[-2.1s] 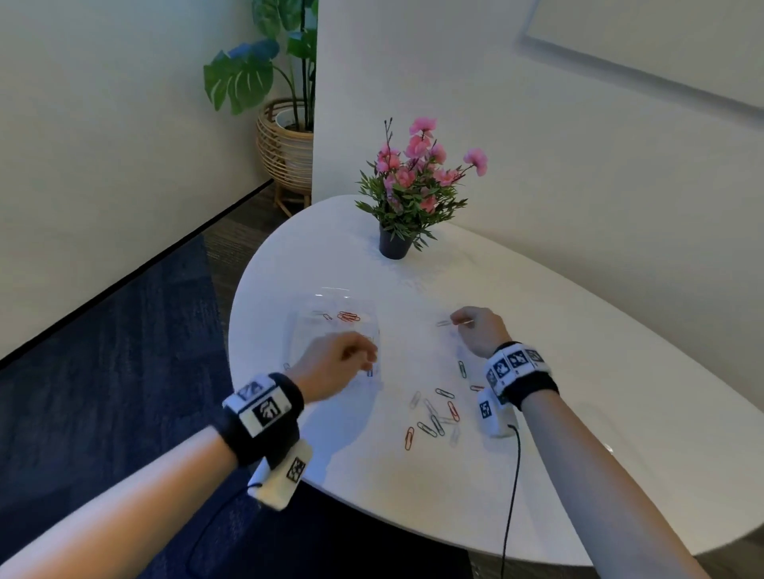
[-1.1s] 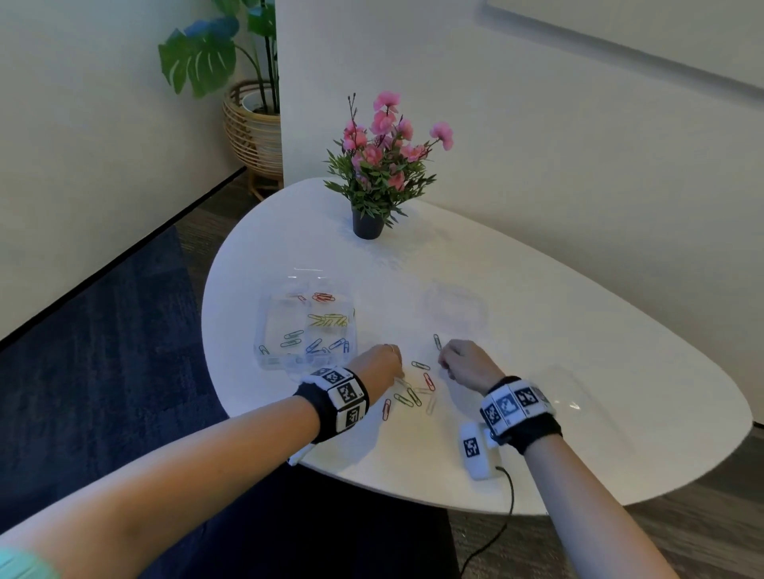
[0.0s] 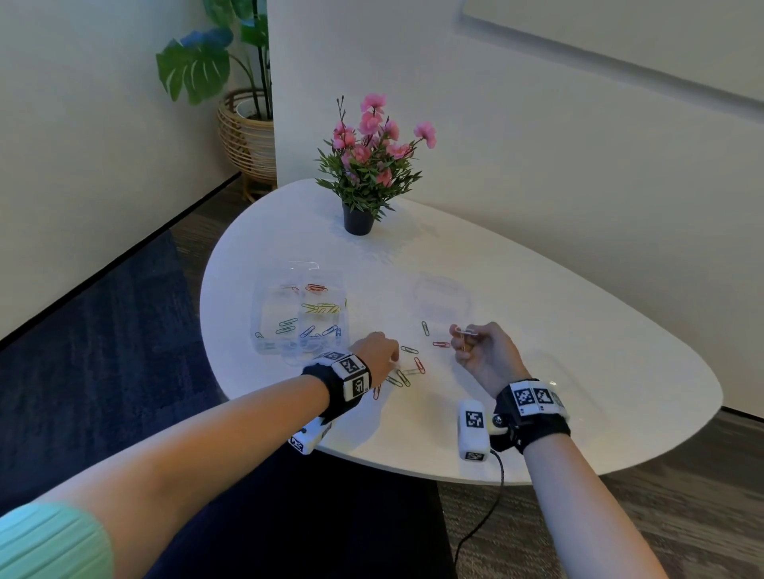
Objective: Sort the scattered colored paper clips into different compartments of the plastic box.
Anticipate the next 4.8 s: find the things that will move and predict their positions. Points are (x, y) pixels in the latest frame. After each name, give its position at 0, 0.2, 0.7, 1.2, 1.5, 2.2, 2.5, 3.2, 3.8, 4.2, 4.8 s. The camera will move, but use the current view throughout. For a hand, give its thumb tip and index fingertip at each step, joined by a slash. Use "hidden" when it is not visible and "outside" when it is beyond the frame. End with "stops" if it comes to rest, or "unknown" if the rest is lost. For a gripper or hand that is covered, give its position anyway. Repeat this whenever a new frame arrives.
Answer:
left hand: (395, 356)/(392, 353) (396, 359)/(387, 354) (379, 357)/(374, 353) (372, 337)/(376, 332) (365, 335)/(374, 342) (358, 334)/(373, 340) (302, 274)/(313, 286) (294, 282)/(297, 281) (294, 284)/(297, 287) (301, 290)/(301, 293) (313, 260)/(312, 257)
right hand: (467, 332)/(469, 335) (471, 325)/(477, 332) (422, 375)/(422, 372) (412, 374)/(412, 371) (410, 369)/(423, 374) (393, 330)/(388, 326) (429, 366)/(431, 361) (435, 371)/(441, 366) stops

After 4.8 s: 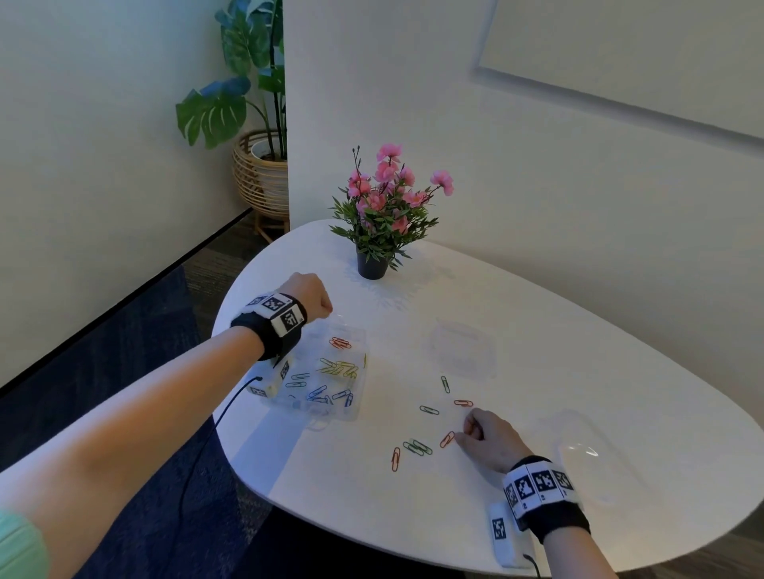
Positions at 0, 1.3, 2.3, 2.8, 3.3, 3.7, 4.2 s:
left hand: (327, 314)/(326, 309) (399, 461)/(401, 454) (390, 398)/(413, 405) (345, 319)/(346, 320) (405, 427)/(416, 425) (413, 446)/(421, 436) (408, 435)/(408, 434)
right hand: (455, 432)/(467, 435) (446, 441)/(447, 440) (394, 404)/(392, 393) (451, 405)/(453, 398) (445, 389)/(447, 389) (455, 393)/(447, 398) (427, 410)/(426, 405)

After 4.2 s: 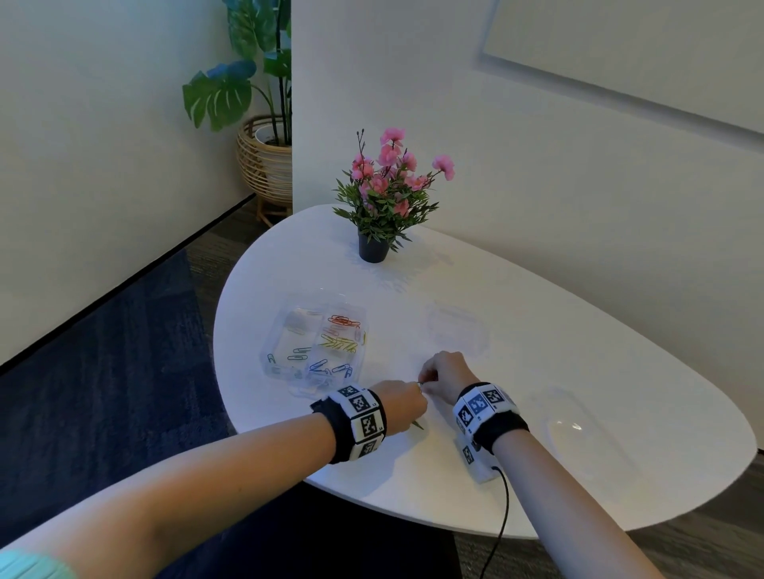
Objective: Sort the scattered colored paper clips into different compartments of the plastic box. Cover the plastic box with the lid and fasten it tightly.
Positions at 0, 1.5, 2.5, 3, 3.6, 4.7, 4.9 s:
clear plastic compartment box: (315, 343) (315, 343) (352, 360) (371, 377) (403, 387) stops
clear plastic lid with handle: (581, 441) (581, 441) (581, 441) (581, 441) (547, 406) (427, 307) (422, 358)
bunch of green paper clips: (418, 424) (373, 355) (366, 372) (431, 419) (431, 419) (431, 419) hidden
left hand: (404, 406)/(404, 406) (387, 353)/(387, 340) (316, 330)/(308, 312) (319, 347)/(318, 336) (356, 385)/(339, 364) (373, 288)/(377, 285) (353, 343)/(350, 342)
right hand: (422, 385)/(422, 381) (388, 367)/(386, 369) (367, 358)/(357, 367) (451, 366)/(457, 364) (504, 422)/(522, 399) (460, 341)/(466, 332) (455, 382)/(456, 380)

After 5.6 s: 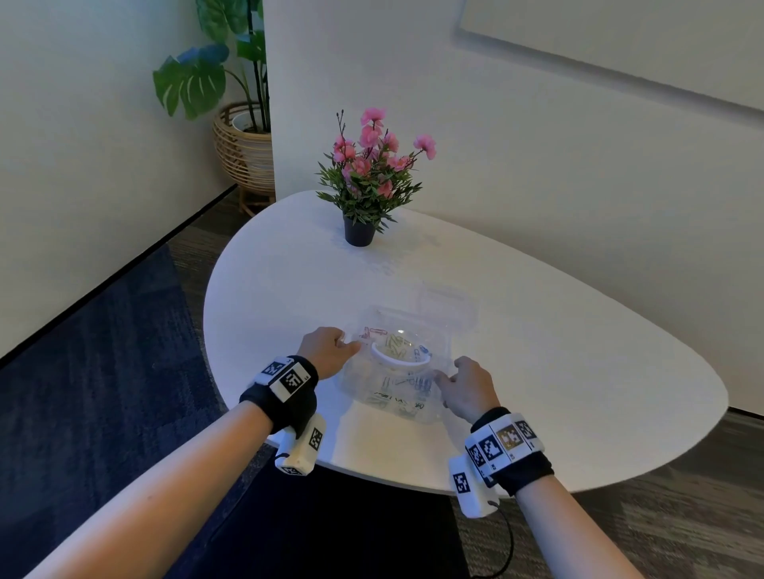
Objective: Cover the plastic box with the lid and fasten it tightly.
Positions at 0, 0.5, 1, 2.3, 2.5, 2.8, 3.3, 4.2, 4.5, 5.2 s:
left hand: (357, 343)/(340, 355) (360, 342)/(347, 333) (356, 347)/(345, 340) (364, 336)/(359, 342) (363, 337)/(352, 331) (371, 338)/(356, 311) (402, 402)/(439, 318) (400, 402)/(439, 321) (400, 400)/(430, 321) (367, 343)/(349, 348)
right hand: (432, 368)/(451, 369) (437, 373)/(443, 377) (432, 378)/(443, 384) (370, 378)/(394, 329) (374, 373)/(405, 324) (416, 367)/(450, 358) (449, 375)/(450, 364) (429, 370)/(442, 370) (428, 369)/(435, 369) (426, 369)/(433, 367)

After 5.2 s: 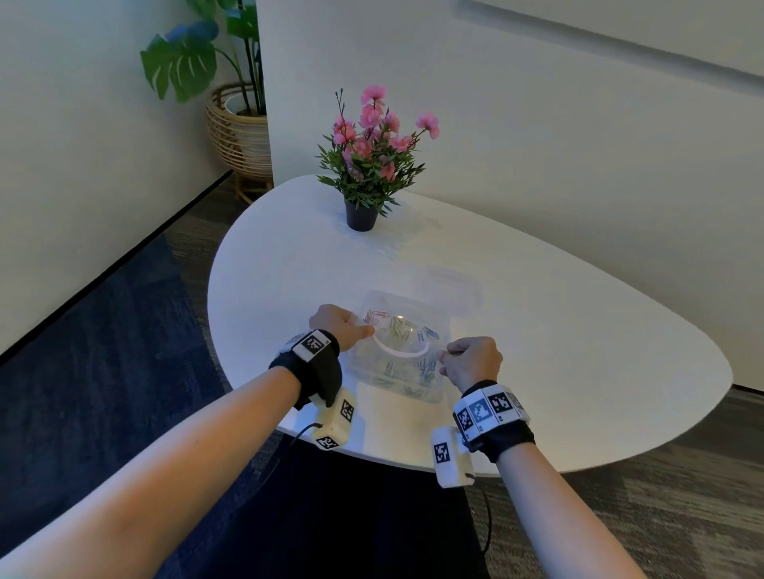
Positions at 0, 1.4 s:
clear plastic lid with handle: (401, 341) (401, 325)
left hand: (375, 328)/(357, 334) (399, 346)/(380, 303)
right hand: (435, 354)/(441, 351) (420, 344)/(432, 332)

